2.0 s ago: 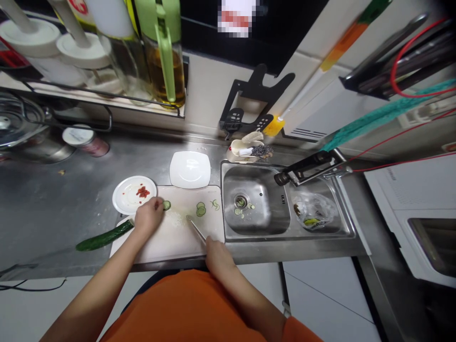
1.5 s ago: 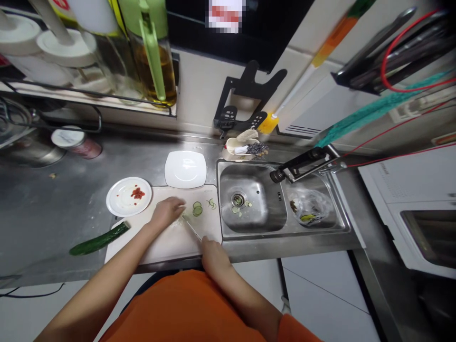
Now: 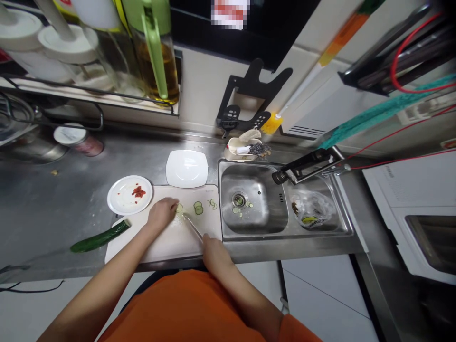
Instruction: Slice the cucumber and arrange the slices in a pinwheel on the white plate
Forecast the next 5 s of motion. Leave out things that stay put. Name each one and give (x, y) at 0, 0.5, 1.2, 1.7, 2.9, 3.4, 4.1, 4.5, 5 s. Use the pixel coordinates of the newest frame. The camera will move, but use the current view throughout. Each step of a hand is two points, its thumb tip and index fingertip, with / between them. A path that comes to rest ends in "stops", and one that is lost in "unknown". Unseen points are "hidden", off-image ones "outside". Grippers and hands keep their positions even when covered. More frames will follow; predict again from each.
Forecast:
black-handled kitchen knife: (195, 230) (191, 221) (190, 221) (195, 227) (198, 233) (199, 235) (199, 233) (192, 224) (189, 223)
thin cucumber slice: (180, 208) (180, 208) (180, 208) (181, 208) (162, 204) stops
thin cucumber slice: (199, 210) (199, 210) (199, 210) (199, 210) (199, 210) (199, 209) (180, 210) stops
left hand: (175, 206)/(179, 205) (175, 212)/(178, 207) (175, 212)/(178, 207) (176, 209)/(178, 207) (191, 205)/(192, 202) (196, 209)/(198, 210) (177, 211)/(179, 208) stops
right hand: (213, 248)/(205, 243) (205, 234)/(199, 231) (205, 236)/(199, 233) (210, 244)/(203, 240) (215, 249)/(207, 247) (215, 248)/(208, 247) (216, 251)/(208, 245) (205, 241)/(199, 233) (203, 240)/(197, 234)

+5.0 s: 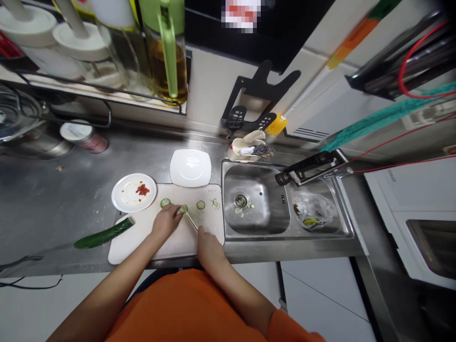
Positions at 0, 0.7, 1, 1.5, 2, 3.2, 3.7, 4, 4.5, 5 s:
black-handled kitchen knife: (192, 222) (199, 231) (200, 232) (201, 233) (199, 234) (201, 233) (193, 224) (192, 224) (190, 223) (198, 233)
thin cucumber slice: (183, 209) (184, 209) (183, 210) (166, 203) stops
thin cucumber slice: (201, 204) (201, 204) (201, 204) (201, 204) (201, 205) (181, 210) stops
left hand: (181, 212)/(181, 207) (179, 211)/(182, 207) (179, 209)/(180, 211) (161, 203)/(161, 200) (198, 205)/(200, 201) (178, 211)/(178, 208) stops
right hand: (206, 239)/(200, 234) (215, 250)/(207, 244) (216, 251)/(208, 244) (217, 251)/(209, 245) (217, 250)/(209, 245) (218, 251)/(210, 244) (207, 241)/(200, 236) (206, 241)/(199, 235) (203, 240)/(197, 235) (214, 252)/(207, 247)

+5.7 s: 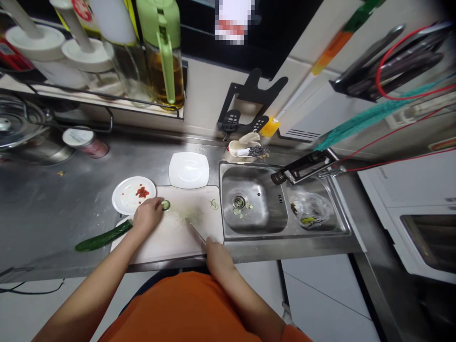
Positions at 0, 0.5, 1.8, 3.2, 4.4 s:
black-handled kitchen knife: (199, 235) (199, 234) (215, 212) (214, 241) (214, 241)
square white plate: (189, 170) (189, 170) (189, 170) (192, 189) (192, 206)
left hand: (160, 204)/(162, 201) (168, 208)/(171, 202) (167, 207)/(170, 202) (173, 199)/(170, 198) (167, 213)/(165, 211)
right hand: (215, 249)/(207, 246) (210, 248)/(205, 244) (211, 235)/(211, 220) (215, 198)/(213, 197) (215, 215)/(214, 213)

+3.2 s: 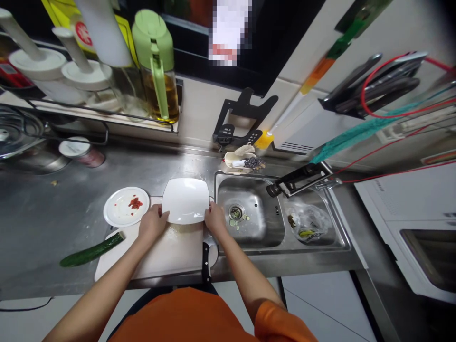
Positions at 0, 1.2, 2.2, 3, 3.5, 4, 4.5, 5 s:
square white plate: (186, 200) (185, 218) stops
thin cucumber slice: (157, 217) (157, 217) (156, 217) (179, 225) (179, 222) (183, 221) (186, 209) (188, 201)
left hand: (166, 211)/(163, 209) (159, 225)/(157, 223) (152, 219)/(153, 218) (177, 223)/(179, 222) (175, 212)/(174, 222) (181, 221)/(180, 218) (183, 203)/(183, 202) (183, 196)/(184, 197)
right hand: (209, 210)/(207, 208) (209, 227)/(208, 225) (209, 227)/(208, 225) (184, 221)/(182, 220) (185, 220)/(182, 221) (187, 221)/(184, 223) (190, 210)/(192, 207) (193, 204)/(193, 200)

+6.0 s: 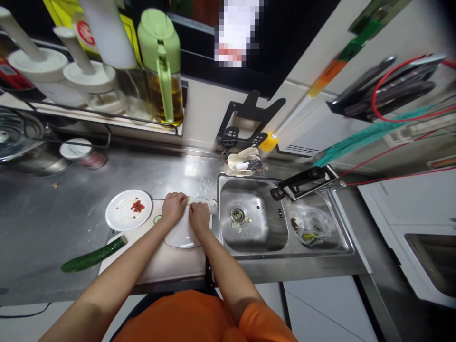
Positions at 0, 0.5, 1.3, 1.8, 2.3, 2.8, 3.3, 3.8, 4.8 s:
thin cucumber slice: (157, 219) (157, 219) (157, 219) (158, 221) (160, 221) (182, 229) (191, 231) (199, 226) (204, 219)
left hand: (185, 199)/(186, 199) (185, 199)/(186, 199) (154, 222)/(155, 218) (155, 222)/(157, 218) (158, 221)/(157, 222) (182, 227)/(181, 225) (193, 221)/(192, 229) (196, 223)/(194, 221) (198, 220)/(198, 220)
right hand: (192, 207)/(190, 209) (192, 207)/(190, 209) (197, 227)/(194, 227) (196, 230)/(193, 231) (192, 230)/(188, 229) (186, 225)/(184, 224) (194, 228)/(193, 228) (205, 223)/(202, 223) (209, 214)/(208, 216)

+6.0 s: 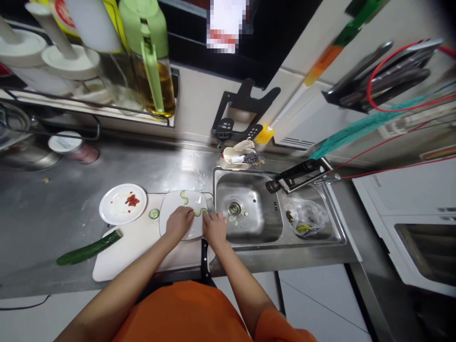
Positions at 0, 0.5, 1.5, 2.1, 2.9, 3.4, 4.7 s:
thin cucumber slice: (154, 214) (155, 212) (176, 218) (180, 214) (184, 201) stops
left hand: (191, 212)/(193, 212) (150, 213)/(153, 209) (172, 218)/(172, 216) (184, 210)/(183, 217) (179, 201)/(179, 201) stops
right hand: (204, 218)/(203, 211) (198, 221)/(197, 219) (183, 218)/(180, 213) (183, 213)/(183, 214) (189, 197)/(187, 198) (189, 195)/(187, 195) (189, 193)/(189, 195)

